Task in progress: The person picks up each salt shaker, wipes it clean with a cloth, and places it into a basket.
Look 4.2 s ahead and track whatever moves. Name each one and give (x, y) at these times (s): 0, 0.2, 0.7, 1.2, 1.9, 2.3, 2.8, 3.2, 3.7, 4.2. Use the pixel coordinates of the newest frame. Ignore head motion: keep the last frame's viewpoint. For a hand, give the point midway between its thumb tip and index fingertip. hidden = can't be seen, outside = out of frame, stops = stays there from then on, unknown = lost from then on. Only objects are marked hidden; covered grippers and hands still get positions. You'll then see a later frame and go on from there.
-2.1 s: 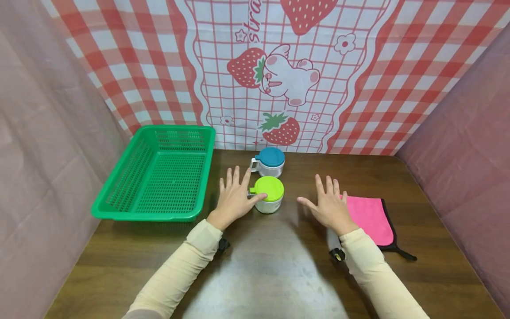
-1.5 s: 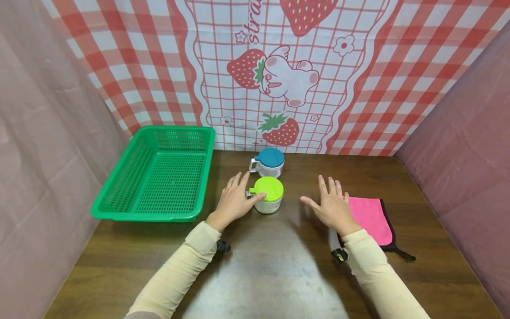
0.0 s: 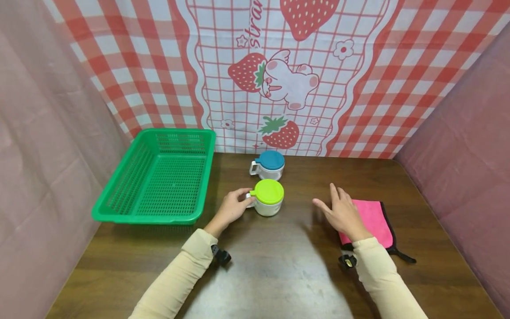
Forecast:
pink cloth with black trim: (371, 223) (371, 223) (371, 223) (371, 223) (371, 223) (371, 223) (371, 223) (349, 220) (357, 222) (356, 222)
right hand: (327, 191) (328, 192) (332, 196) (341, 200) (353, 208) (355, 212) stops

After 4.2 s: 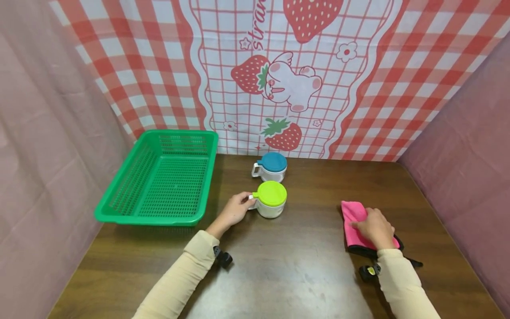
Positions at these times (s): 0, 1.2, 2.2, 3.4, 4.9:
pink cloth with black trim: (359, 227) (360, 231) (354, 226) (343, 226) (315, 232)
right hand: (361, 216) (359, 215) (358, 212) (338, 206) (315, 210)

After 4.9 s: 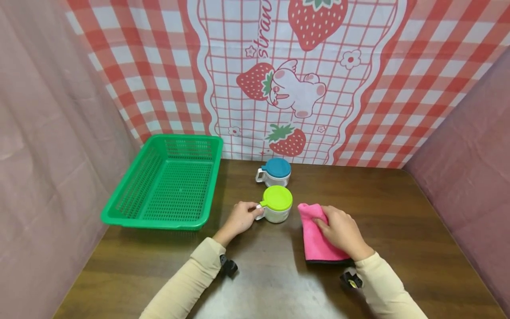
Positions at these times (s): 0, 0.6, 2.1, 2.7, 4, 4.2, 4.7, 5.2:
pink cloth with black trim: (320, 236) (311, 237) (293, 242) (286, 240) (284, 243) (281, 243) (278, 244) (282, 249)
right hand: (319, 215) (311, 217) (293, 220) (288, 220) (291, 224) (288, 224) (285, 226) (285, 231)

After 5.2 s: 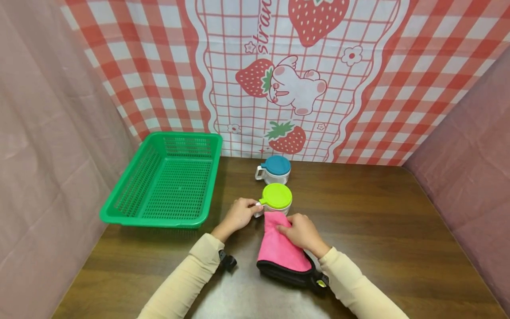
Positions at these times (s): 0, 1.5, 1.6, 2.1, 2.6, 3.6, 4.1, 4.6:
pink cloth with black trim: (281, 247) (294, 238) (297, 236) (298, 237) (285, 241) (295, 236) (297, 232) (300, 232)
right hand: (284, 229) (293, 217) (298, 214) (297, 215) (283, 222) (296, 211) stops

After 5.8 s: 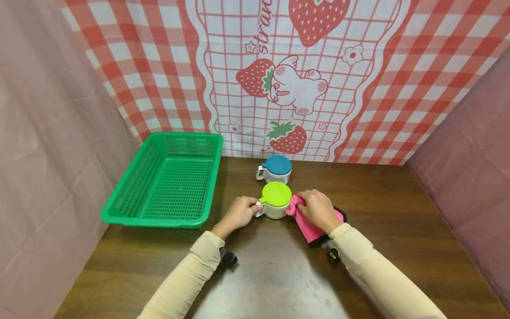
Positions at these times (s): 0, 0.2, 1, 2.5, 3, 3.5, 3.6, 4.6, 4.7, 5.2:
pink cloth with black trim: (309, 224) (310, 222) (310, 223) (305, 235) (304, 234) (304, 235) (303, 235) (311, 216) (310, 213) (306, 212)
left hand: (267, 207) (266, 207) (267, 208) (265, 200) (266, 201) (267, 201) (267, 200) (264, 197) stops
right hand: (301, 199) (301, 196) (303, 200) (298, 209) (298, 209) (298, 210) (298, 210) (312, 190) (315, 187) (310, 189)

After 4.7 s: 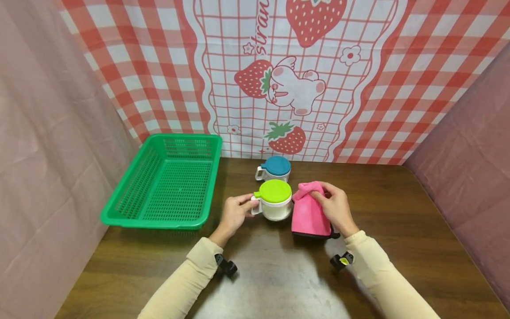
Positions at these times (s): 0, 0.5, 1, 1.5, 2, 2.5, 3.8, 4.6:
pink cloth with black trim: (309, 213) (305, 212) (293, 216) (291, 215) (299, 208) (303, 206) (304, 211) (302, 215)
right hand: (314, 187) (309, 189) (298, 194) (297, 196) (307, 192) (307, 190) (305, 196) (302, 199)

